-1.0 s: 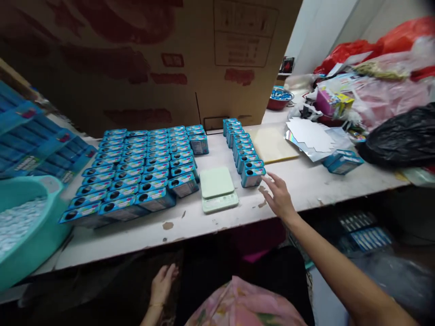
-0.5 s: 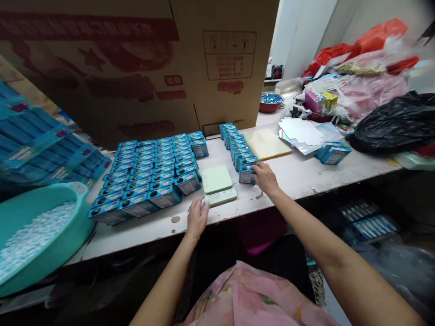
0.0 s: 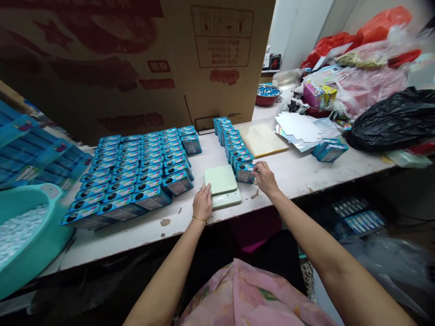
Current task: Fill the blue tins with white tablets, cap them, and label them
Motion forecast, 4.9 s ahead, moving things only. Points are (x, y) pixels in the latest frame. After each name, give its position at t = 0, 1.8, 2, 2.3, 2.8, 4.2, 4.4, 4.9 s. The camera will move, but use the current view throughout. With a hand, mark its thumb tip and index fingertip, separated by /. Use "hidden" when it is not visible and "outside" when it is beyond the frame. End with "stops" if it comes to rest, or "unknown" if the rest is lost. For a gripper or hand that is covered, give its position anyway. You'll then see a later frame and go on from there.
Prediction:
blue tin: (246, 173) (223, 181) stops
handful of white tablets: hidden hidden hidden hidden hidden (192, 216) (197, 230) (209, 250)
left hand: (209, 193)/(211, 185) (194, 201)/(200, 201) (158, 198)/(164, 192) unknown
right hand: (256, 171)/(253, 171) (251, 186)/(249, 186) (250, 186)/(248, 187) (250, 186)/(248, 187) (233, 188)/(237, 170) (231, 184)/(230, 172) (227, 205)/(222, 194) (217, 250)/(210, 246)

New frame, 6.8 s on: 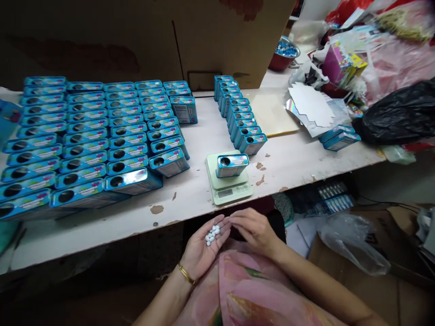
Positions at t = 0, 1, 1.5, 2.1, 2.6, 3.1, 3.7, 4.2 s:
blue tin: (232, 166) (212, 140) (186, 114) stops
blue tin: (254, 143) (254, 143) (247, 140) (229, 167) (233, 167) (233, 167) (220, 172) (211, 176)
handful of white tablets: (213, 235) (171, 202) (172, 203) (174, 204) (191, 227) (193, 224) (194, 193) (198, 187)
left hand: (215, 222)/(222, 216) (183, 199)/(183, 199) (186, 203)/(185, 198) (185, 198)/(184, 198) (191, 214)/(194, 215) (191, 215)/(197, 209) (188, 183)/(196, 178) (192, 176)/(198, 169)
right hand: (237, 225)/(227, 221) (219, 140)/(210, 127) (241, 134)/(238, 128) (241, 166)/(231, 165) (267, 184)/(262, 175) (264, 188)/(258, 183) (232, 173)/(225, 160) (217, 187)/(199, 186)

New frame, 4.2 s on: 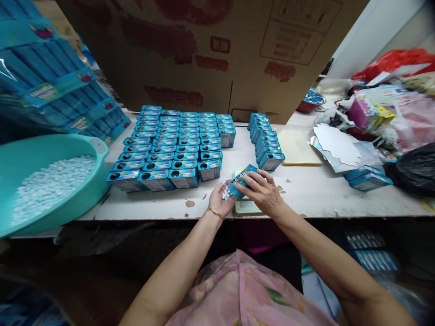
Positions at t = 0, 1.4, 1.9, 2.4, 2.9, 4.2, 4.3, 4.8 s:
blue tin: (242, 182) (257, 179) stops
handful of white tablets: (226, 192) (215, 212) (199, 217) (192, 223) (216, 238) (227, 231) (228, 231) (231, 235)
left hand: (224, 182)/(230, 177) (213, 204)/(217, 199) (196, 208)/(201, 202) (191, 214)/(196, 208) (220, 224)/(228, 218) (229, 221)/(235, 218) (229, 221)/(235, 219) (233, 224)/(239, 222)
right hand: (246, 191)/(233, 187) (259, 210)/(253, 201) (215, 229)/(211, 225) (216, 190)/(215, 190) (226, 238)/(221, 232) (270, 172)/(261, 168) (274, 179)/(266, 173) (267, 212)/(259, 203)

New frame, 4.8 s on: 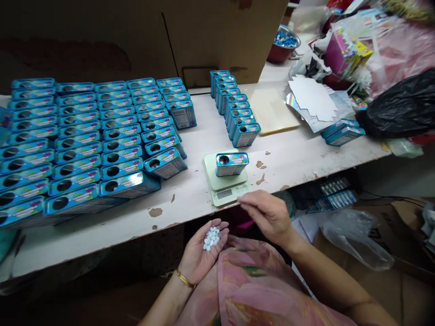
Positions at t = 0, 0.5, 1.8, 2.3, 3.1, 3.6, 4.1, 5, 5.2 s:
blue tin: (232, 164) (211, 163) (167, 175) stops
blue tin: (246, 134) (246, 134) (246, 134) (246, 134) (219, 168) (213, 181) (232, 165) stops
handful of white tablets: (211, 238) (188, 241) (195, 225) (208, 243) (190, 205) (195, 196) (189, 206) (209, 243) (210, 239)
left hand: (213, 224)/(218, 221) (191, 226)/(194, 226) (194, 209)/(201, 200) (212, 224)/(218, 221) (188, 194)/(191, 188) (193, 182)/(194, 179) (186, 196)/(190, 191) (213, 228)/(219, 220) (210, 226)/(214, 221)
right hand: (245, 212)/(234, 204) (220, 167)/(207, 153) (208, 218)/(200, 208) (218, 242)/(214, 240) (229, 173)/(223, 158) (226, 180)/(211, 172) (235, 171)/(239, 155) (217, 246)/(215, 244) (228, 229)/(221, 225)

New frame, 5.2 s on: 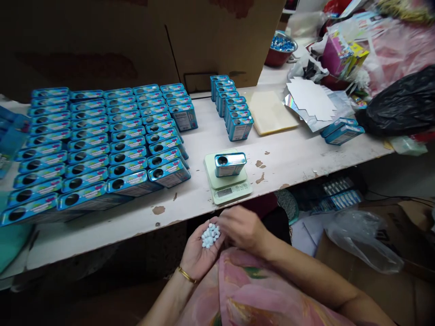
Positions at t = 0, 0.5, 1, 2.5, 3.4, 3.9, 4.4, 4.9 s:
blue tin: (230, 164) (230, 164) (230, 164) (230, 164) (230, 164) (230, 164) (228, 165) (193, 127)
handful of white tablets: (210, 235) (188, 222) (209, 220) (212, 240) (203, 236) (204, 238) (203, 229) (179, 229)
left hand: (211, 223)/(214, 218) (185, 212)/(190, 204) (209, 208)/(215, 199) (216, 226)/(223, 217) (205, 226)/(209, 218) (206, 228)/(208, 220) (203, 218)/(207, 214) (181, 217)/(182, 213)
right hand: (227, 224)/(221, 220) (239, 176)/(245, 155) (220, 226)/(210, 212) (218, 244)/(217, 244) (255, 166)/(245, 161) (257, 172)/(251, 169) (234, 183)/(231, 165) (199, 126)/(191, 115)

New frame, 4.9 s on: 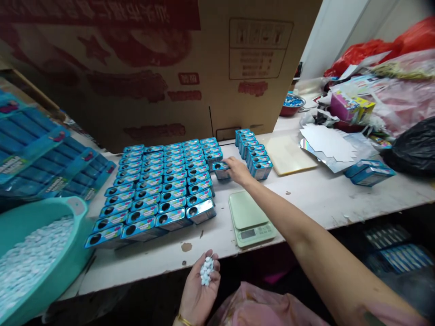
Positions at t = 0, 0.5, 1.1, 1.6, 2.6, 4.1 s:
blue tin: (262, 168) (260, 170) (252, 208) (253, 209) (257, 207) (257, 207)
handful of white tablets: (207, 270) (211, 273) (219, 282) (219, 286) (239, 292) (239, 285)
left hand: (208, 257)/(210, 252) (212, 260)/(215, 254) (220, 267)/(223, 263) (221, 271)/(224, 266) (240, 269)/(245, 266) (238, 266)/(246, 261)
right hand: (227, 170)/(221, 162) (259, 169)/(258, 170) (256, 207)/(253, 201) (257, 203)/(251, 202) (249, 292)/(240, 281) (262, 257)/(253, 257)

